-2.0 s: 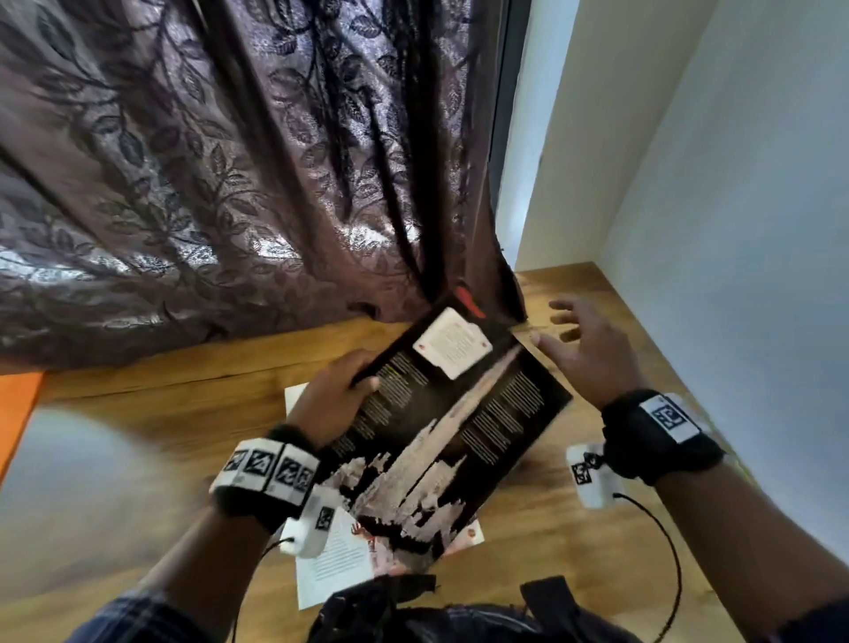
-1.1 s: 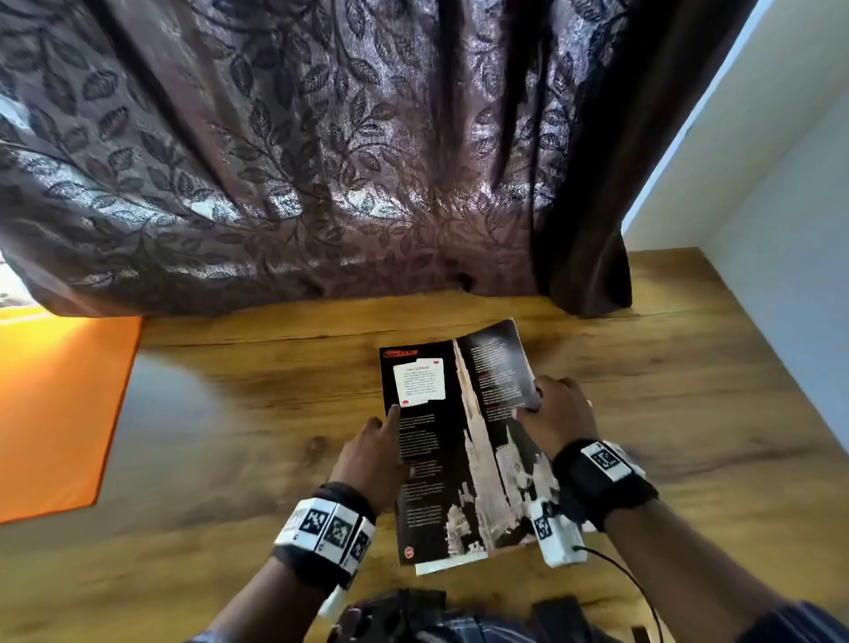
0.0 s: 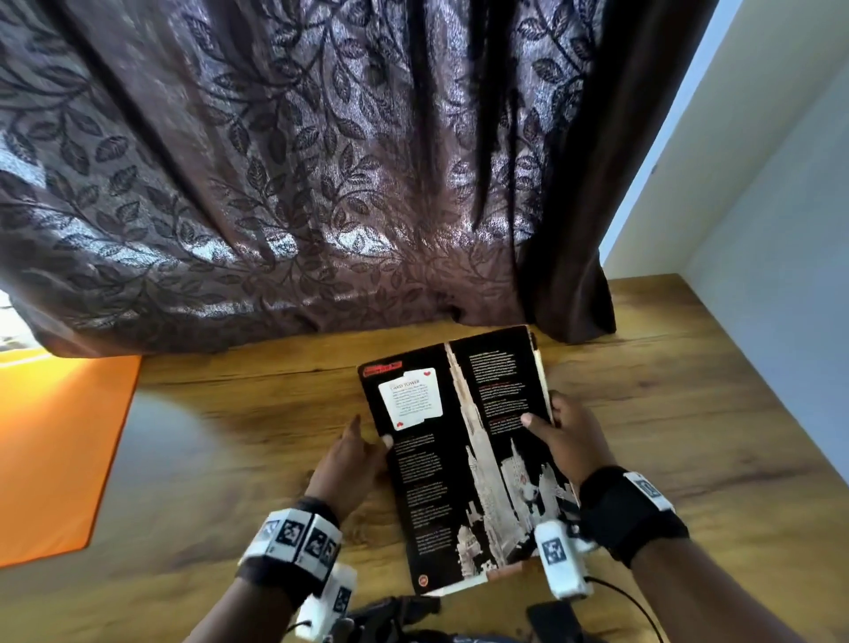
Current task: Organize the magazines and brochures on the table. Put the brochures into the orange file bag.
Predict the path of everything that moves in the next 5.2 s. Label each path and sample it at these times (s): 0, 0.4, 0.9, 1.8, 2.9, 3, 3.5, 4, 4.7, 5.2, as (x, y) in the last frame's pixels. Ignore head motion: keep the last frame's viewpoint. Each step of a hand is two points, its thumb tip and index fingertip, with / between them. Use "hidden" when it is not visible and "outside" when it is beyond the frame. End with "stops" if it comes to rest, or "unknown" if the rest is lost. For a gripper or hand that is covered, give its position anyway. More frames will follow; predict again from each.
black brochure with tower picture: (471, 457) (537, 367) (564, 391) (716, 450) (722, 433) stops
orange mesh file bag: (56, 453) (56, 453) (56, 453) (56, 453) (56, 453) (56, 453) (56, 453) (56, 453) (18, 571) (37, 568)
left hand: (401, 437)/(374, 420) (458, 378)/(469, 348) (508, 415)/(506, 382) (677, 449)/(668, 451) (389, 464)/(381, 441) (342, 468)/(335, 444) (154, 483)/(131, 469) (126, 516)/(107, 494) (29, 546)/outside (21, 554)/outside
right hand: (523, 416)/(521, 408) (616, 375)/(610, 344) (642, 407)/(626, 388) (812, 438)/(806, 430) (416, 442)/(426, 422) (360, 447)/(370, 426) (162, 470)/(177, 449) (143, 471)/(154, 455) (189, 484)/(197, 455) (195, 509)/(210, 448)

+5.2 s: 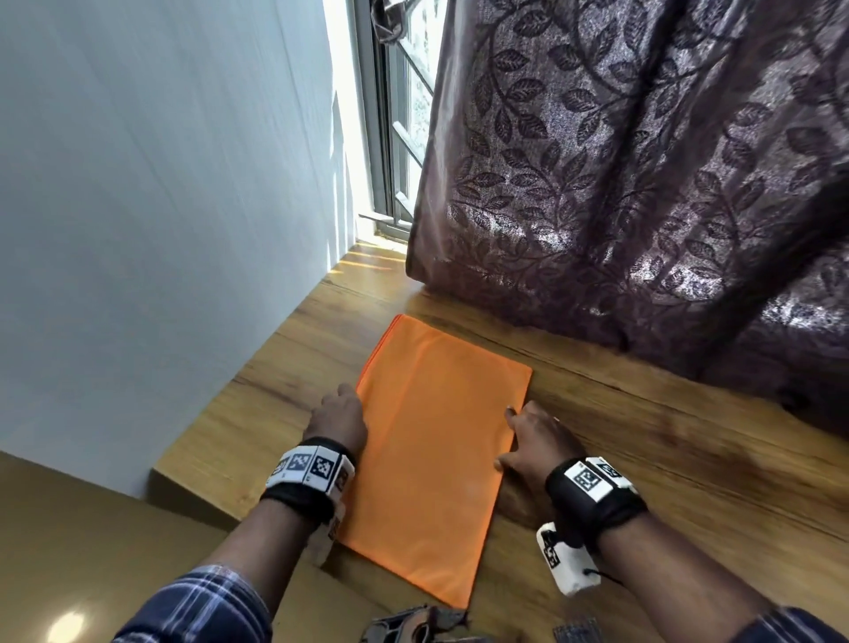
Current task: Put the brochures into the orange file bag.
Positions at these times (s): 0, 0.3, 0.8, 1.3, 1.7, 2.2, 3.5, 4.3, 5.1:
orange mesh file bag: (431, 453) (435, 458) (479, 471) (745, 594) outside outside outside outside outside
left hand: (362, 420)/(345, 402) (377, 406)/(373, 388) (452, 380)/(446, 369) (660, 436)/(649, 383) (827, 642)/(812, 544) outside/(811, 563) outside/(780, 541) outside outside
right hand: (492, 461)/(507, 411) (489, 447)/(500, 424) (523, 387)/(515, 393) outside outside outside outside outside outside

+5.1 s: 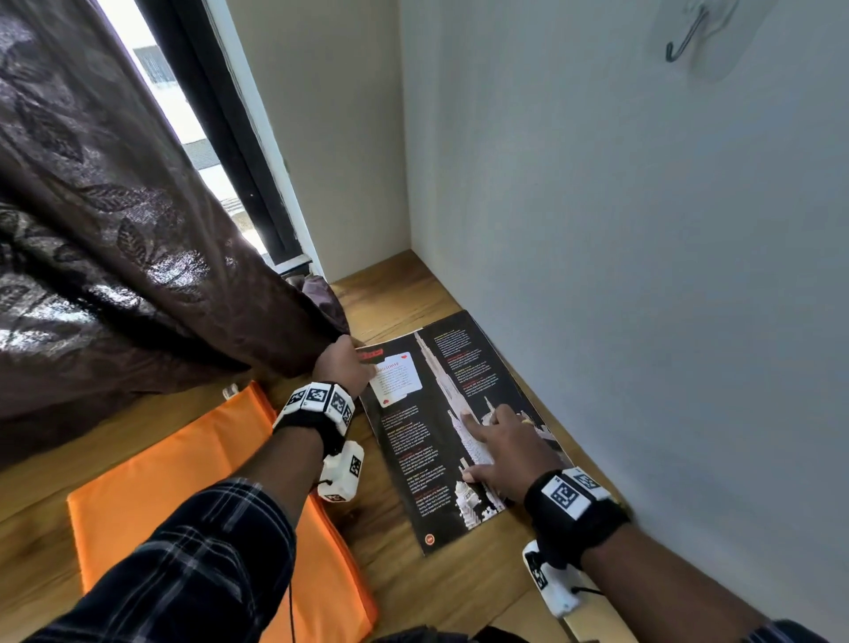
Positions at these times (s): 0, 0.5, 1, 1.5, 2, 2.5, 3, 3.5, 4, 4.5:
black brochure with tower picture: (447, 424) (445, 424) (446, 423) (422, 396) (390, 372) (383, 398) (403, 436) (341, 485) (276, 502) (227, 579)
orange mesh file bag: (186, 491) (186, 491) (186, 491) (186, 491) (186, 491) (186, 491) (186, 491) outside outside outside
left hand: (373, 366)/(360, 350) (383, 364)/(361, 347) (388, 371)/(381, 356) (361, 391)/(368, 369) (336, 407)/(325, 368) (319, 426)/(326, 446) (290, 531)/(242, 519) (181, 597)/(165, 620) outside/(115, 642) (108, 624)/(94, 640)
right hand: (463, 469)/(464, 408) (462, 469)/(463, 408) (463, 469)/(464, 409) (476, 372)/(507, 334) (445, 365)/(443, 347) (449, 393)/(439, 397) (453, 439)/(445, 438) (391, 488)/(388, 491) (321, 524)/(328, 535) (277, 581)/(267, 595)

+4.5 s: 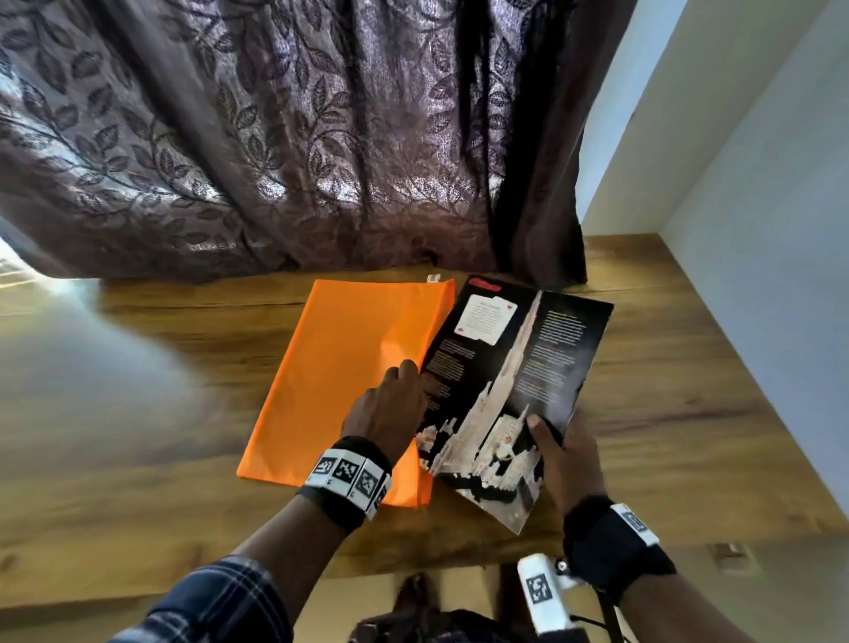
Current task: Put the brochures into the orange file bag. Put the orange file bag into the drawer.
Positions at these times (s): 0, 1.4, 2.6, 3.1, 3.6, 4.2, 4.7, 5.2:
black brochure with tower picture: (507, 395) (393, 399) (370, 392) (370, 391) (417, 382) (589, 407) (597, 413) (597, 413)
orange mesh file bag: (354, 384) (344, 409) (371, 399) (375, 398) (418, 388) (586, 409) (598, 414) (598, 414)
left hand: (421, 383)/(410, 388) (410, 412)/(401, 375) (428, 411)/(431, 367) (418, 435)/(391, 392) (425, 473)/(412, 390) (528, 474)/(498, 420) (567, 515)/(549, 475) (591, 614)/(578, 622)
right hand: (534, 418)/(532, 421) (450, 400)/(446, 394) (441, 406)/(444, 415) (460, 372)/(456, 348) (471, 422)/(477, 387) (611, 494)/(627, 468) (663, 516)/(653, 508) (685, 588)/(676, 601)

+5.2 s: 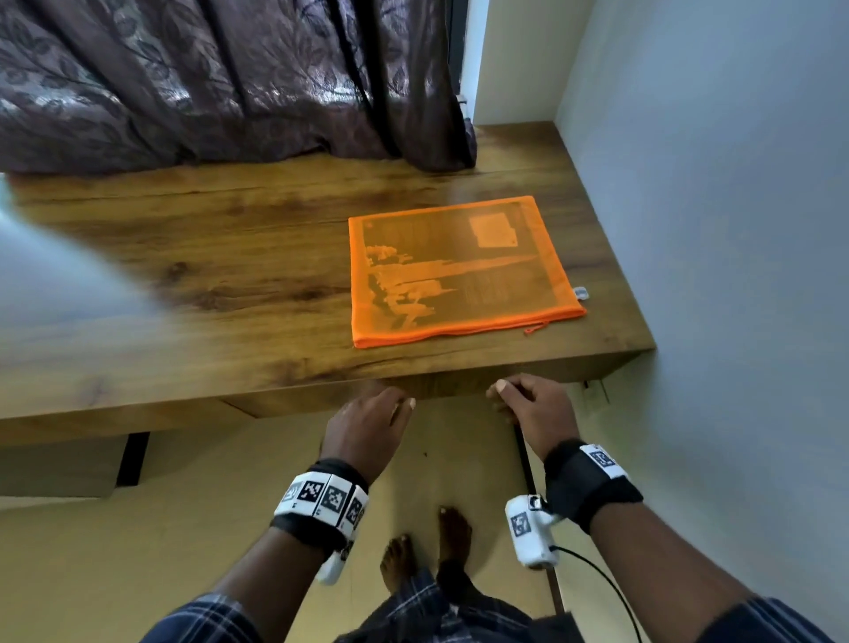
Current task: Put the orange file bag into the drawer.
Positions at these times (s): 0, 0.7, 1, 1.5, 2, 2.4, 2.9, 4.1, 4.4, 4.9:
black brochure with tower picture: (458, 269) (458, 269) (458, 269) (458, 269) (458, 269) (458, 269) (458, 269) (458, 281) (469, 327) (474, 527)
orange mesh file bag: (459, 270) (459, 270) (459, 270) (459, 270) (459, 270) (459, 270) (459, 270) (458, 284) (469, 330) (474, 530)
wooden drawer: (438, 387) (441, 388) (446, 387) (437, 414) (445, 453) (444, 462) stops
left hand: (410, 399)/(405, 409) (300, 398)/(349, 399) (310, 400)/(359, 384) (302, 475)/(358, 458) (299, 577)/(361, 546) (416, 609)/(436, 612) (442, 530)/(461, 557) (358, 333)/(360, 339) (367, 374)/(365, 375) (346, 596)/(347, 564)
right hand: (500, 386)/(492, 396) (548, 369)/(507, 383) (542, 366)/(501, 372) (562, 435)/(513, 434) (592, 544)/(533, 530) (572, 577)/(545, 581) (570, 507)/(547, 522) (562, 306)/(566, 320) (576, 358)/(576, 365) (616, 547)/(615, 533)

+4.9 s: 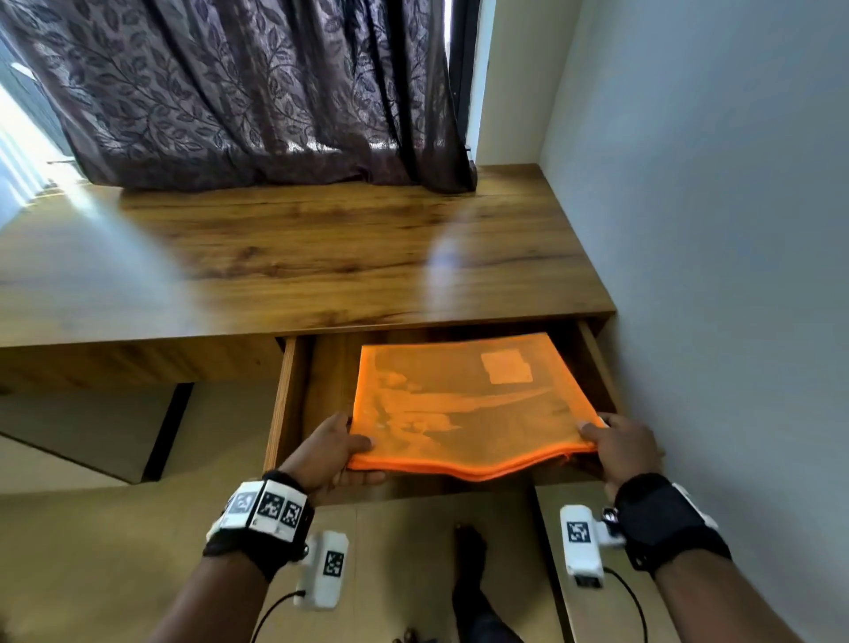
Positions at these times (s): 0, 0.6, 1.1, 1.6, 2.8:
black brochure with tower picture: (471, 403) (450, 397) (448, 389) (447, 388) hidden
orange mesh file bag: (471, 406) (450, 399) (449, 391) (447, 390) hidden
wooden drawer: (444, 418) (444, 418) (444, 418) (448, 404) (448, 347)
left hand: (376, 440)/(377, 426) (366, 432)/(372, 420) (378, 429)/(361, 436) (447, 470)/(462, 456) (422, 341)/(429, 295)
right hand: (580, 427)/(580, 419) (547, 403)/(538, 399) (532, 406)/(541, 420) (489, 464)/(482, 452) (486, 320)/(453, 289)

